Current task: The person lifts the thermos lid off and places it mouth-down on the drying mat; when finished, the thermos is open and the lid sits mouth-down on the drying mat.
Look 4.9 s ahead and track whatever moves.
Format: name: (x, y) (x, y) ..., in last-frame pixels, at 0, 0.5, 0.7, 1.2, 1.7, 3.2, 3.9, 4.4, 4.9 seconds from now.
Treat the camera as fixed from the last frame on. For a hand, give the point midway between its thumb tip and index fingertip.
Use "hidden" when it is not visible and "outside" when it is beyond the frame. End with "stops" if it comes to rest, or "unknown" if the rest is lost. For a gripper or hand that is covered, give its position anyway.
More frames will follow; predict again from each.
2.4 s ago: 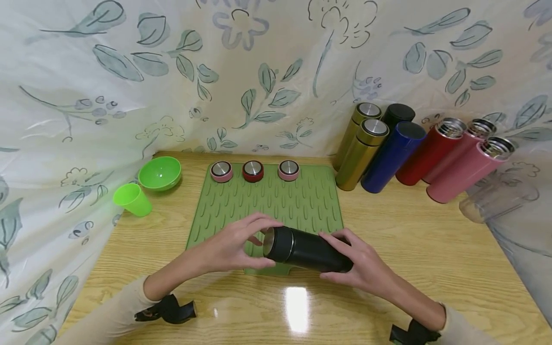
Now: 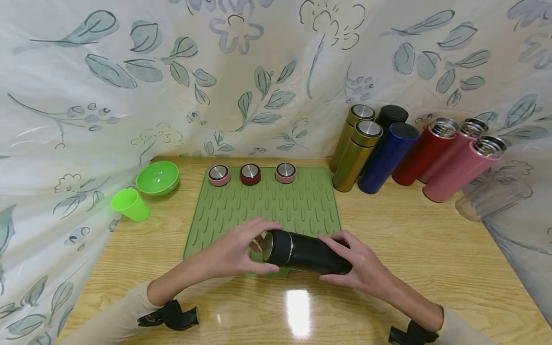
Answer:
black thermos body: (320, 255) (321, 253) (322, 249) (336, 233) (369, 218) (426, 175) (433, 176) stops
black lid with steel top: (277, 247) (270, 241) (270, 239) (269, 236) (280, 212) (317, 172) stops
left hand: (284, 250) (277, 243) (276, 240) (278, 232) (291, 209) (324, 171) stops
right hand: (321, 258) (323, 256) (327, 253) (340, 240) (373, 221) (431, 171) (439, 173) stops

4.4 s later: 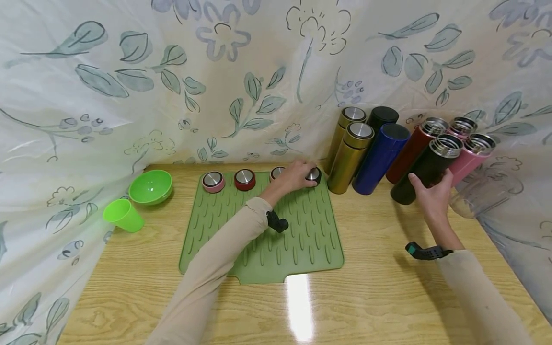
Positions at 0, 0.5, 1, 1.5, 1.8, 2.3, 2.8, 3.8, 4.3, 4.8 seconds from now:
blue thermos body: (379, 163) (379, 163) (379, 163) (377, 165) (378, 168) (379, 173) (369, 217) (343, 266) (341, 268) (338, 265)
blue lid with dark top: (394, 134) (394, 134) (394, 134) (394, 135) (395, 139) (395, 143) (360, 182) (304, 251) (300, 252) (297, 249)
left hand: (319, 176) (319, 175) (318, 194) (314, 213) (310, 214) (307, 214) (309, 213) (303, 262) (302, 263) (300, 253)
right hand: (431, 168) (431, 168) (408, 166) (391, 154) (391, 156) (393, 159) (374, 200) (330, 253) (326, 256) (323, 253)

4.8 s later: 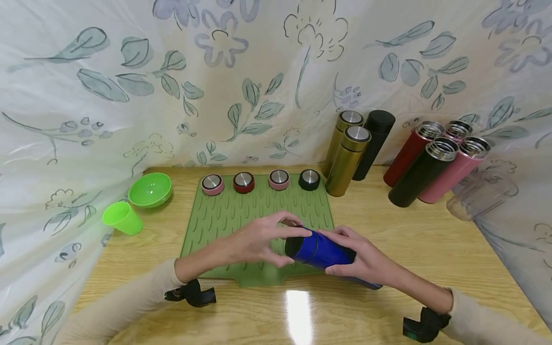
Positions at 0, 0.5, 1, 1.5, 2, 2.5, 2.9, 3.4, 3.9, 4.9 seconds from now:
blue lid with dark top: (300, 245) (296, 251) (296, 251) (292, 255) (289, 256) (291, 255) (292, 257) (294, 254) (292, 252) (290, 252)
left hand: (303, 250) (298, 257) (298, 258) (296, 266) (294, 263) (291, 265) (293, 266) (294, 267) (294, 264) (295, 257)
right hand: (325, 251) (322, 257) (321, 257) (317, 260) (316, 260) (315, 260) (317, 262) (320, 258) (319, 257) (317, 255)

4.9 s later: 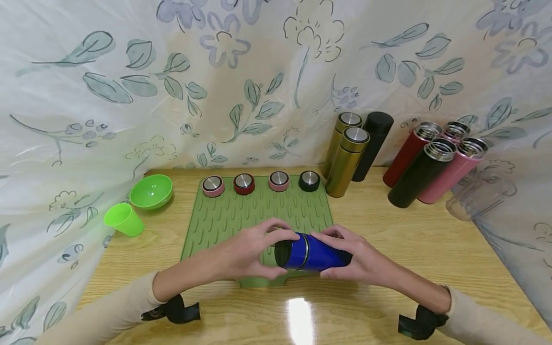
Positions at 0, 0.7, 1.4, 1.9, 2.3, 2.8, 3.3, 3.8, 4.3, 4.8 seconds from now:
blue thermos body: (333, 257) (332, 253) (381, 209) (425, 193) (447, 193) (458, 191) stops
blue lid with dark top: (290, 251) (285, 246) (213, 211) (205, 210) stops
left hand: (296, 257) (290, 248) (220, 211) (210, 208) stops
right hand: (317, 254) (321, 251) (384, 195) (437, 178) (466, 177) (476, 179) stops

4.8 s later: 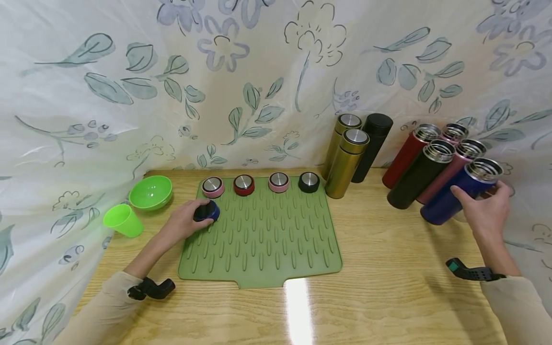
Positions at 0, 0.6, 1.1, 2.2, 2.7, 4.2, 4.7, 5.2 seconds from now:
gold thermos body: (344, 169) (344, 169) (344, 169) (344, 169) (344, 169) (344, 170) (343, 173) (330, 206)
gold lid with steel top: (355, 141) (355, 141) (355, 141) (355, 141) (355, 141) (357, 141) (353, 145) (298, 186)
left hand: (210, 211) (212, 212) (214, 206) (248, 188) (274, 180) (358, 141) (353, 149) (298, 190)
right hand: (477, 182) (476, 183) (482, 184) (376, 181) (365, 174) (351, 166) (346, 169) (328, 204)

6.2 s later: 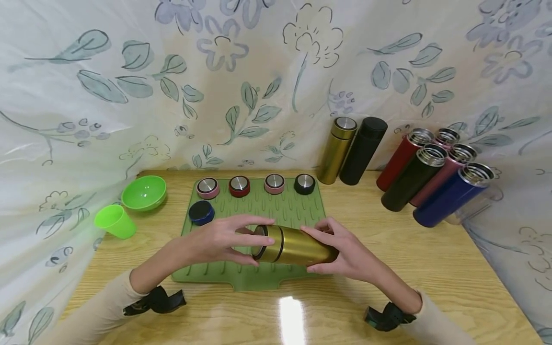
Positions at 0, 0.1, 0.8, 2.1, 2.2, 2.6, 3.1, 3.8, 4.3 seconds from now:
left hand: (267, 257) (265, 258) (263, 248) (266, 254) (265, 251) (267, 246) stops

